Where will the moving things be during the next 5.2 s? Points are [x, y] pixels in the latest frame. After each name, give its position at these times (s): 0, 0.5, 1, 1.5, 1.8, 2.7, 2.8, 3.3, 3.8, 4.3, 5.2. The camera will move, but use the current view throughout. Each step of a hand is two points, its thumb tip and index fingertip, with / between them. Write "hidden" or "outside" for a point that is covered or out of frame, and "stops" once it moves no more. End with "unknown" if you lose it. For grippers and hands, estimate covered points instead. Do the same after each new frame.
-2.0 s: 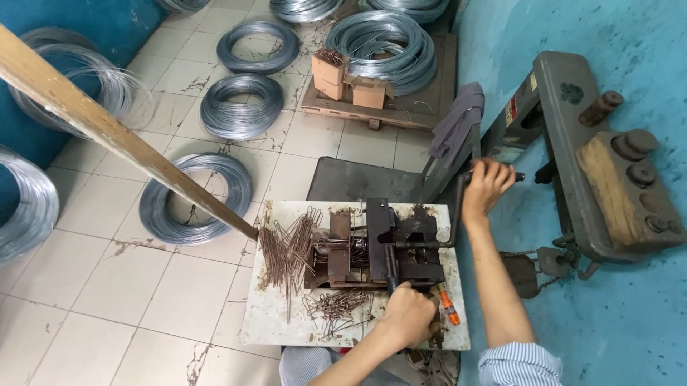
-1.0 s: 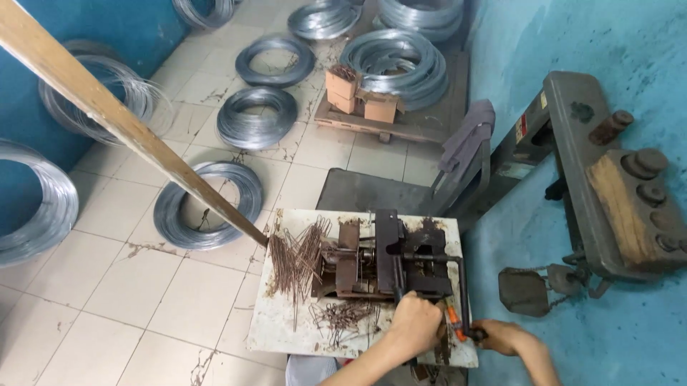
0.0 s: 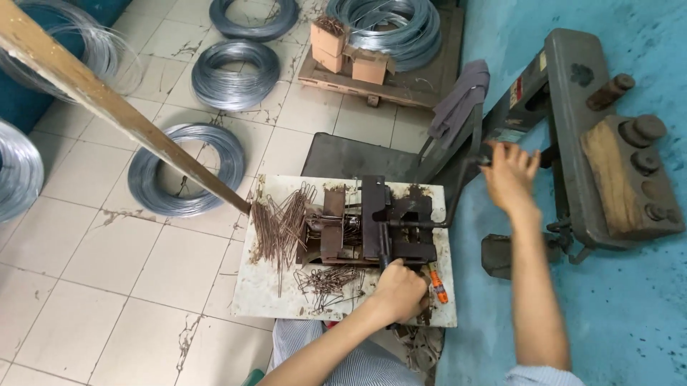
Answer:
black metal crank handle: [457, 193] [439, 219] [446, 258] [473, 226] [459, 192] [446, 254] [451, 259] [444, 233] [441, 239] [441, 239] [439, 232]
black hinged clamp lever: [384, 238] [384, 239] [385, 238] [383, 238] [386, 239] [388, 237] [386, 236] [386, 239] [386, 253] [387, 157] [367, 118]
left hand: [429, 299]/[407, 301] [430, 292]/[410, 293] [422, 285]/[413, 288] [406, 290]/[408, 302] [423, 297]/[426, 292] [431, 278]/[421, 284] [424, 282]/[418, 288] [429, 286]/[431, 275] [361, 219]/[355, 204] [347, 200]/[342, 187] [344, 200]/[341, 187]
right hand: [480, 168]/[494, 145] [438, 215]/[436, 210] [458, 297]/[456, 296] [514, 238]/[514, 230] [478, 174]/[498, 145] [456, 290]/[459, 294] [471, 305]/[471, 304] [434, 267]/[443, 242] [386, 297]/[392, 288] [371, 143]/[384, 132] [447, 208]/[442, 210]

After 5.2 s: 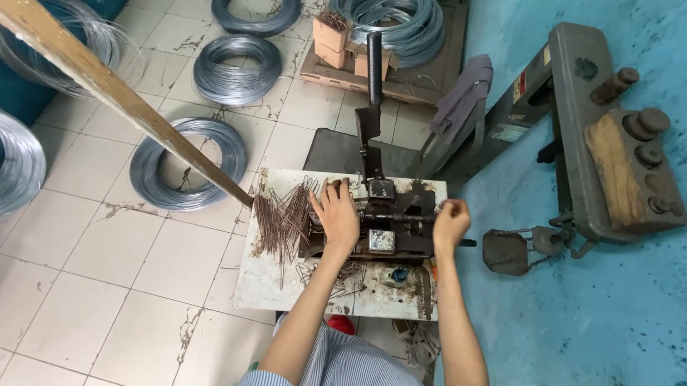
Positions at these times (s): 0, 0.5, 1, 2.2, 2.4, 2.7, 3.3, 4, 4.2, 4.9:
black metal crank handle: [443, 225] [450, 224] [458, 220] [453, 224] stops
twisted copper-colored wire piece: hidden hidden hidden hidden hidden hidden hidden [341, 207] [340, 205] [265, 224]
left hand: [348, 193]/[345, 180] [348, 191]/[344, 180] [341, 193]/[344, 180] [339, 192]/[330, 178] [338, 193]/[327, 179] [343, 194]/[327, 179] [353, 198]/[333, 172] [339, 199]/[339, 180] [342, 199]/[338, 181] [276, 225]/[274, 228]
right hand: [451, 202]/[446, 204] [453, 203]/[444, 222] [460, 208]/[467, 209] [354, 212]/[353, 206] [354, 210]/[353, 205] [355, 207]/[353, 201] [360, 217]/[355, 198] [359, 207]/[357, 204] [357, 206]/[359, 202] [315, 238]/[307, 228]

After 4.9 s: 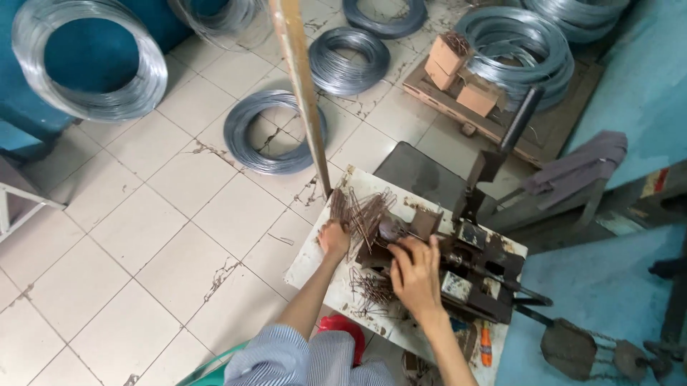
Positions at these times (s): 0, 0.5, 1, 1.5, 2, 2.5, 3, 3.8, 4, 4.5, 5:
bent copper-colored wire piece: hidden hidden [352, 218] [355, 216] [356, 213] [362, 205] [371, 206] [369, 216] [385, 228] [439, 241] [437, 244]
left hand: [348, 225]/[343, 227] [352, 215]/[346, 218] [354, 213]/[354, 208] [354, 206]/[354, 204] [357, 207]/[351, 196] [367, 203]/[365, 202] [376, 199]/[375, 198] [370, 211]/[369, 210] [388, 220]/[387, 221] [415, 250]/[420, 233] [414, 256]/[429, 233]
right hand: [394, 259]/[391, 247] [374, 281]/[366, 271] [372, 279]/[366, 271] [373, 284]/[365, 280] [350, 266]/[355, 247] [350, 245]/[369, 229] [359, 228]/[386, 210] [370, 237]/[378, 219] [380, 232]/[393, 212] [460, 259]/[457, 257] [447, 254]/[444, 254]

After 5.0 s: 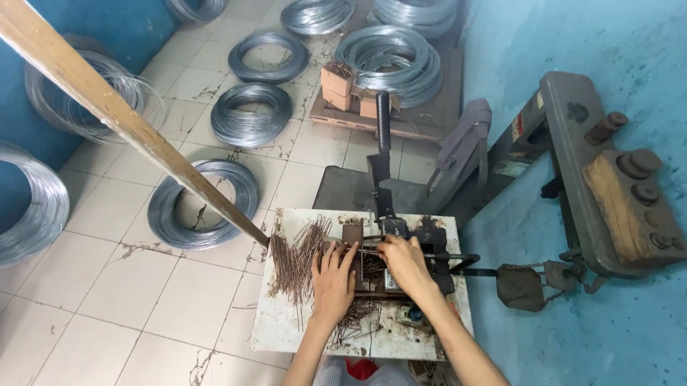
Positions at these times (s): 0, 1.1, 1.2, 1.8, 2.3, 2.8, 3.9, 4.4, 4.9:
black metal crank handle: [465, 265] [465, 265] [465, 265] [465, 265] [465, 265] [465, 265] [462, 262] [460, 261] [461, 226]
left hand: [351, 269]/[355, 244] [343, 273]/[357, 246] [345, 277]/[358, 247] [348, 276]/[358, 246] [358, 270]/[359, 247] [373, 272]/[360, 243] [366, 282]/[370, 254] [368, 280]/[359, 244] [364, 279]/[361, 245]
right hand: [381, 255]/[380, 256] [393, 259]/[395, 249] [393, 260]/[391, 252] [389, 283]/[385, 267] [366, 305]/[368, 279] [368, 312]/[371, 287] [453, 259]/[474, 259] [469, 247]/[463, 268] [468, 243]/[465, 233]

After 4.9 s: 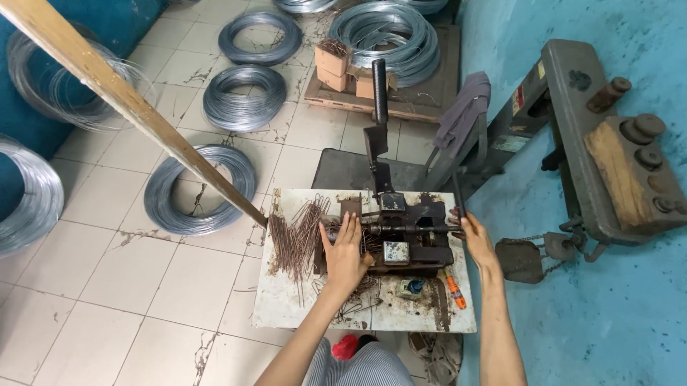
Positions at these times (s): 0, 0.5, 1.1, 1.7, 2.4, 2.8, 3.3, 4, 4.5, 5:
black metal crank handle: [459, 202] [471, 194] [455, 233] [460, 237] [459, 233] [455, 234] [455, 235] [453, 240] [478, 255] [473, 206]
black hinged clamp lever: [380, 130] [380, 130] [380, 130] [380, 130] [387, 138] [403, 235] [401, 253] stops
left hand: [363, 255]/[359, 222] [363, 256]/[358, 221] [367, 256]/[359, 222] [372, 229]/[356, 213] [401, 134]/[390, 116] [438, 289]/[435, 288] [455, 357]/[411, 331] [438, 317]/[424, 323] [443, 335]/[421, 329] [444, 334]/[423, 327]
right hand: [467, 218]/[463, 208] [463, 220]/[460, 205] [454, 219]/[458, 229] [461, 218]/[462, 227] [457, 219]/[454, 225] [459, 220]/[456, 226] [457, 220]/[451, 229] [447, 267]/[450, 253] [507, 296]/[495, 269] [513, 169]/[512, 162]

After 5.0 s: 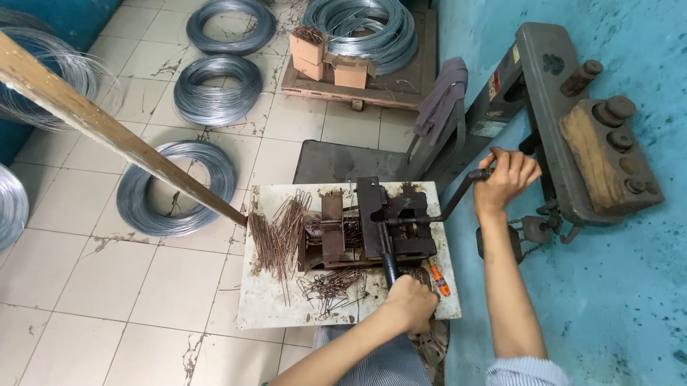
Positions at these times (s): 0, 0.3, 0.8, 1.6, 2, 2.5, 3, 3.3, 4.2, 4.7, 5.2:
black metal crank handle: [456, 197] [448, 190] [440, 229] [458, 201] [453, 189] [434, 206] [440, 238] [454, 255] [439, 192] [437, 222] [437, 224]
left hand: [431, 327]/[410, 321] [429, 322]/[412, 322] [439, 316]/[415, 314] [433, 324]/[410, 319] [443, 320]/[415, 315] [440, 316]/[414, 316] [439, 301]/[419, 306] [440, 303]/[419, 309] [445, 301]/[432, 295] [439, 296]/[430, 288] [440, 296]/[427, 293]
right hand: [494, 158]/[493, 151] [462, 170]/[476, 142] [448, 255]/[436, 240] [495, 190]/[494, 176] [472, 168]/[486, 155] [440, 199]/[437, 180] [444, 269]/[441, 255] [480, 299]/[472, 289] [447, 192]/[451, 153] [449, 248]/[436, 233] [445, 251]/[434, 230]

